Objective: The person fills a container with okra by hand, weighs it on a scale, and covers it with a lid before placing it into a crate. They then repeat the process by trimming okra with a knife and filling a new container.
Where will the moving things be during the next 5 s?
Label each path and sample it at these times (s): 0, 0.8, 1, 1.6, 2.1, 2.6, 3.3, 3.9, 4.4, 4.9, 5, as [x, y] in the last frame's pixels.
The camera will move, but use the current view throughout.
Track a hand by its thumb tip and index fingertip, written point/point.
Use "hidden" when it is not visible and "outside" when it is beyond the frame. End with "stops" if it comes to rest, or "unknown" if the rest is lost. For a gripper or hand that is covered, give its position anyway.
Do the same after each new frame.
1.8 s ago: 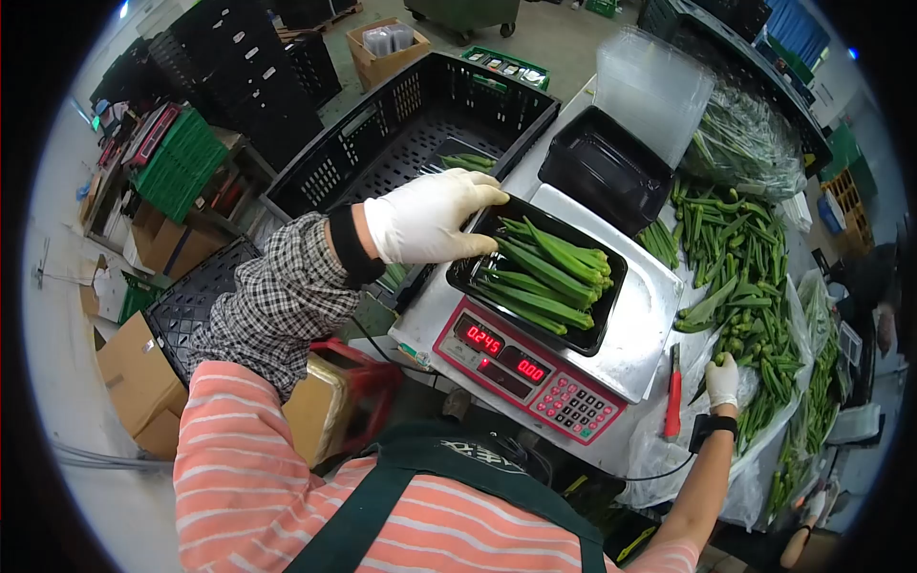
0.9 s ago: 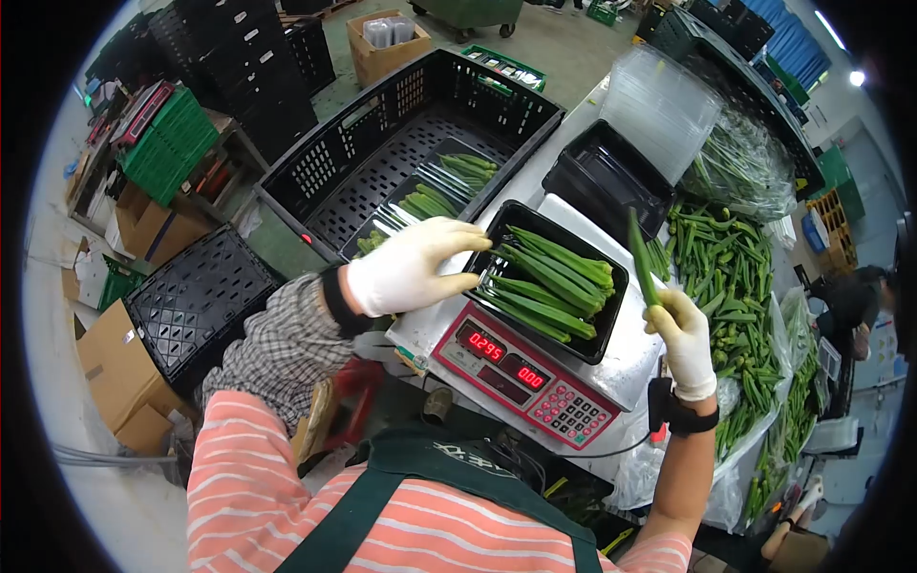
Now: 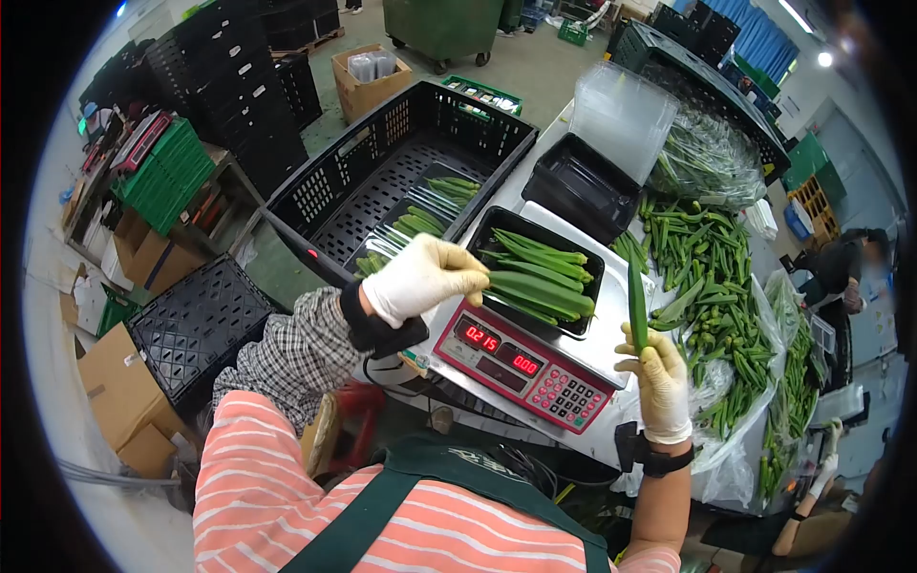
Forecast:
clear plastic lid: hidden hidden hidden hidden [630, 93] [624, 96] [623, 102] [627, 104] [625, 97] [538, 243] [537, 256]
long okra pod: [638, 304] [733, 489] [727, 509] hidden hidden hidden hidden hidden hidden hidden hidden
left hand: [482, 282]/[485, 282] [559, 490]/[561, 473] [570, 490]/[572, 474] [537, 457]/[539, 441] [410, 367]/[413, 361] [404, 351]/[404, 348] [419, 375]/[417, 370] [419, 393]/[417, 387] [402, 374]/[399, 366] [478, 259]/[467, 231] [484, 261]/[472, 240]
right hand: [644, 350]/[631, 333] [730, 515]/[724, 507] [724, 528]/[719, 522] [740, 455]/[736, 459] [678, 141]/[676, 142] [648, 124]/[650, 124] [651, 125]/[649, 126] [643, 122]/[643, 126] [670, 74]/[670, 74] [607, 205]/[596, 219] [590, 222]/[588, 219]

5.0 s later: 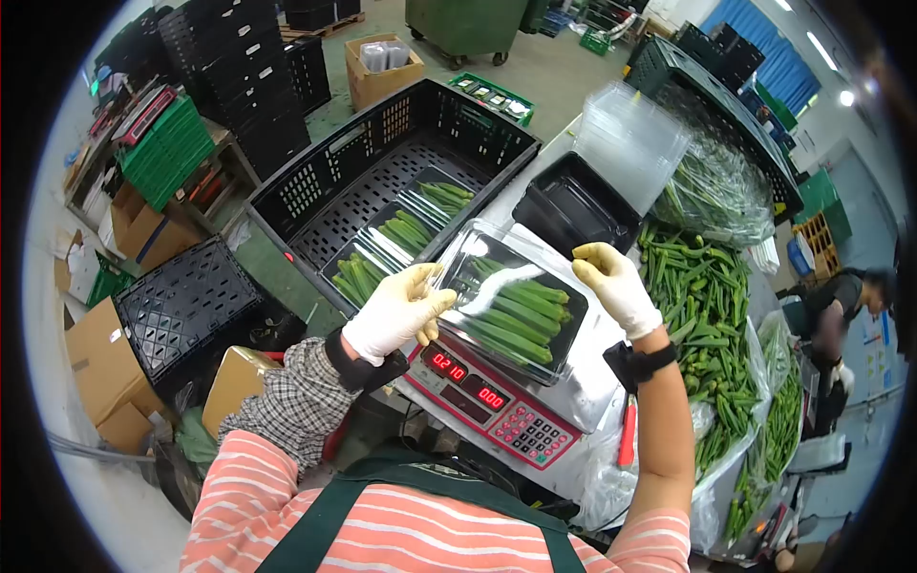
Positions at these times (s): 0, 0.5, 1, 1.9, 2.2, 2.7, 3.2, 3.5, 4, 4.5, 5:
black plastic tray of okra: [513, 308] [505, 310] [509, 309] [507, 310] [508, 311] [513, 313] [513, 318] [514, 318] [520, 317] [510, 289] [413, 110]
clear plastic lid: [509, 298] [504, 304] [508, 304] [505, 306] [507, 307] [511, 312] [512, 317] [512, 318] [518, 317] [506, 288] [412, 110]
left hand: [449, 299]/[443, 270] [443, 294]/[433, 275] [450, 302]/[433, 291] [474, 227]/[465, 249] [476, 229]/[482, 244] [471, 235]/[471, 248] [430, 331]/[441, 326] [429, 335]/[435, 328] [447, 323]/[447, 323] [413, 297]/[438, 288] [395, 113]/[388, 113]
right hand: [576, 262]/[575, 256] [564, 272]/[569, 280] [570, 276]/[580, 282] [562, 273]/[552, 281] [560, 274]/[552, 283] [598, 274]/[577, 281] [593, 297]/[584, 297] [594, 297]/[584, 297] [577, 394]/[571, 383] [580, 364]/[569, 352] [649, 328]/[637, 320]

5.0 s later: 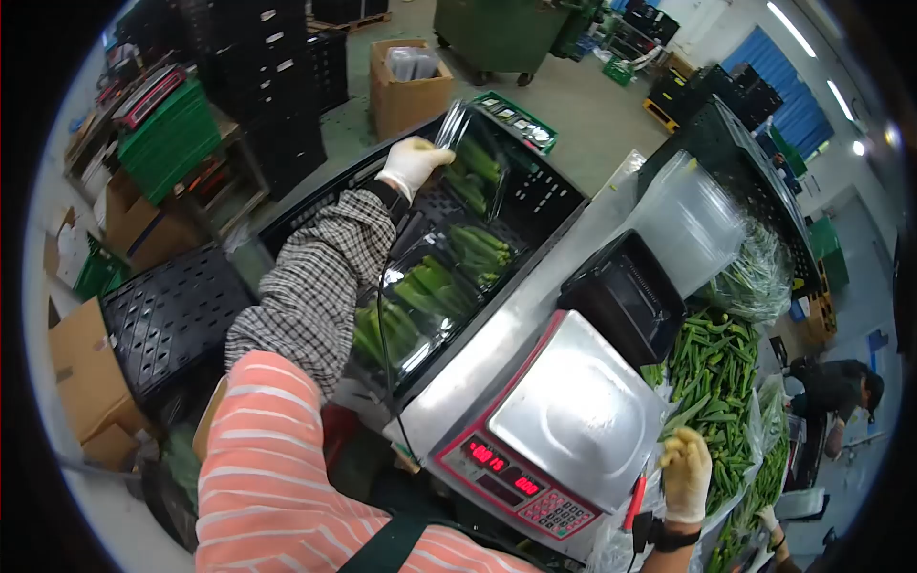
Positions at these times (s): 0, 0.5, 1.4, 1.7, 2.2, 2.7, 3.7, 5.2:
black plastic tray of okra: [474, 160] [510, 202] [520, 227] [520, 227] hidden hidden hidden hidden
clear plastic lid: [474, 160] [510, 202] [520, 227] [520, 227] hidden hidden hidden hidden
black plastic tray: [628, 292] [628, 292] [628, 292] [631, 296] [588, 405] [594, 421] stops
left hand: [449, 158]/[439, 154] [483, 186]/[482, 186] [460, 180]/[448, 164] [337, 234]/[356, 208] outside/[509, 546] [671, 564]/[669, 562] [690, 527]/[686, 529] [689, 503]/[684, 499]
right hand: [693, 444]/[680, 430] [700, 510]/[692, 505] [730, 265]/[737, 253] [640, 349]/[640, 350] [586, 474]/[592, 461] [727, 497]/[731, 491] [719, 495]/[726, 493] [730, 449]/[729, 447]

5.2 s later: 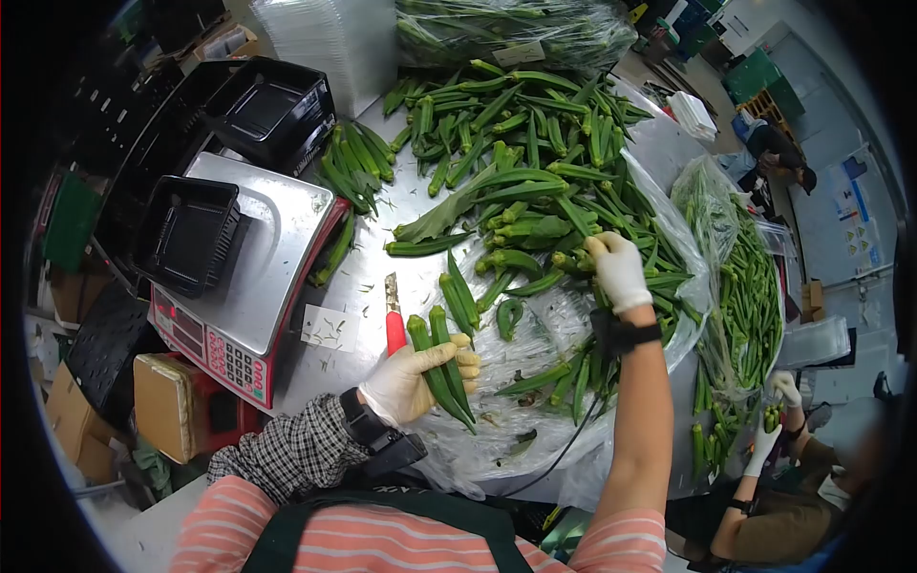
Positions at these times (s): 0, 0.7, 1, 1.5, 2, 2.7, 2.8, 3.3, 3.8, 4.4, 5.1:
bunch of okra pods: [441, 367] [412, 366] [401, 368] [429, 391] [407, 373] [382, 373] [368, 373] [358, 368] [334, 400] [360, 411] [381, 406]
bent okra pod: [335, 251] [335, 251] [335, 251] [335, 251] [335, 251] [335, 251] [335, 251] [335, 251] [336, 249] [518, 526] hidden
left hand: [450, 347]/[467, 343] [409, 345]/[429, 331] [394, 348]/[416, 334] [437, 391]/[450, 360] [397, 365]/[416, 337] [364, 355]/[382, 335] [349, 356]/[368, 336] [333, 360]/[348, 336] [299, 389]/[326, 367] [329, 400]/[369, 388] [352, 392]/[401, 378]
right hand: [587, 243]/[590, 243] [551, 242]/[564, 219] [584, 333]/[583, 315] [462, 370]/[456, 348] [538, 273]/[540, 265] [409, 361]/[407, 354] [432, 272]/[434, 268] [356, 390]/[357, 368] [351, 259]/[345, 251] [551, 540]/[558, 525] [457, 423]/[443, 424]

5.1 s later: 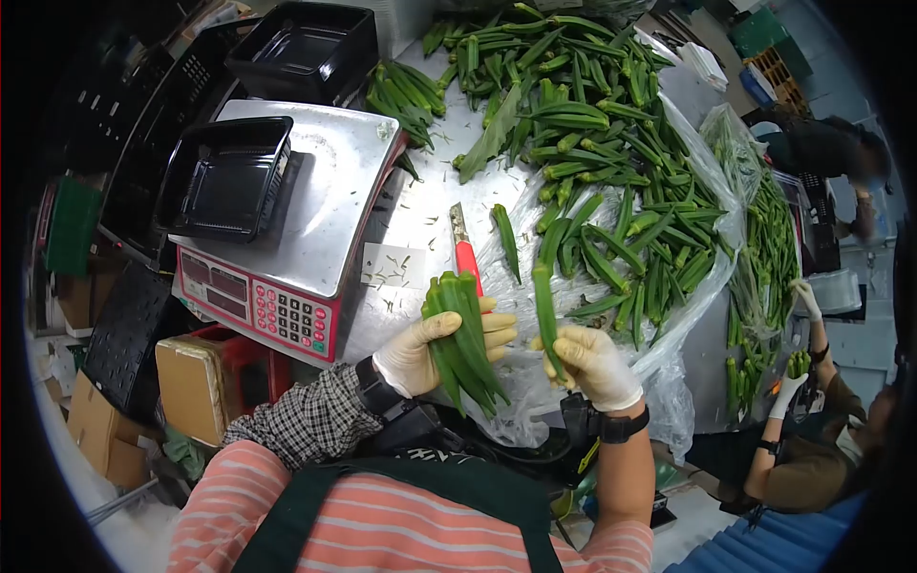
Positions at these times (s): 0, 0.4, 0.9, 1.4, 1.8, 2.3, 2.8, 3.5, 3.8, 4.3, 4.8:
bunch of okra pods: [460, 341] [450, 326] [440, 326] [381, 328] [227, 214] [221, 190] stops
large curved okra pod: hidden hidden [586, 235] [461, 278] [206, 166] hidden hidden hidden hidden hidden hidden
bunch of okra pods: hidden hidden hidden hidden hidden hidden [614, 268] [536, 292] [532, 317] [528, 308] [510, 291]
small curled okra pod: hidden hidden hidden hidden hidden hidden [569, 257] [569, 257] [572, 251] [618, 450] hidden
left hand: [458, 317]/[494, 302] [431, 294]/[478, 284] [398, 301]/[465, 284] [286, 319]/[377, 280] [142, 209]/[173, 183] [116, 249]/[148, 208] [500, 347]/[512, 325] [528, 276]/[536, 282] [528, 324]/[540, 314] [524, 302]/[532, 291] [505, 292]/[514, 281]
right hand: [557, 342]/[538, 348] [566, 262]/[558, 241] [598, 237]/[584, 207] [457, 284]/[448, 248] [191, 168]/[211, 148] [424, 203]/[425, 186] [620, 295]/[632, 277] [631, 279]/[630, 265] [585, 269]/[591, 252] [648, 431]/[655, 411] [658, 245]/[636, 254]

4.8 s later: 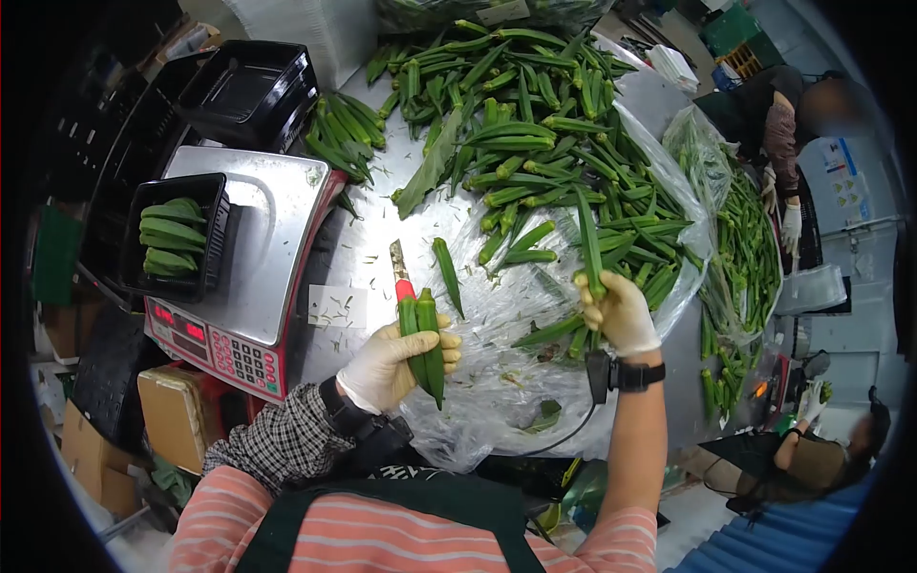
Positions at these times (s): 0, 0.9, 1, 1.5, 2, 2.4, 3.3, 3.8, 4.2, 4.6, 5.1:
bunch of okra pods: [421, 345] [398, 318] [391, 319] [414, 331] [359, 349] [315, 372] [112, 246] [102, 249] stops
thick okra pod: hidden hidden hidden hidden hidden hidden hidden [177, 140] [325, 176] hidden hidden
thick okra pod: hidden hidden hidden hidden hidden hidden hidden hidden hidden [181, 162] [426, 192]
left hand: [431, 337]/[446, 323] [406, 314]/[416, 300] [402, 315]/[414, 300] [428, 334]/[443, 312] [379, 336]/[400, 316] [337, 358]/[383, 328] [110, 336]/[136, 298] [67, 297]/[72, 271] [68, 275]/[71, 250] [85, 282]/[85, 254] [97, 259]/[89, 212]
right hand: [606, 271]/[582, 283] [551, 187]/[550, 160] [537, 218]/[540, 191] [499, 328]/[500, 302] [495, 280]/[501, 264] [476, 280]/[485, 270] [172, 255]/[164, 202] [174, 183]/[180, 176] [331, 220]/[338, 174] [195, 209]/[196, 187] [433, 234]/[446, 225]

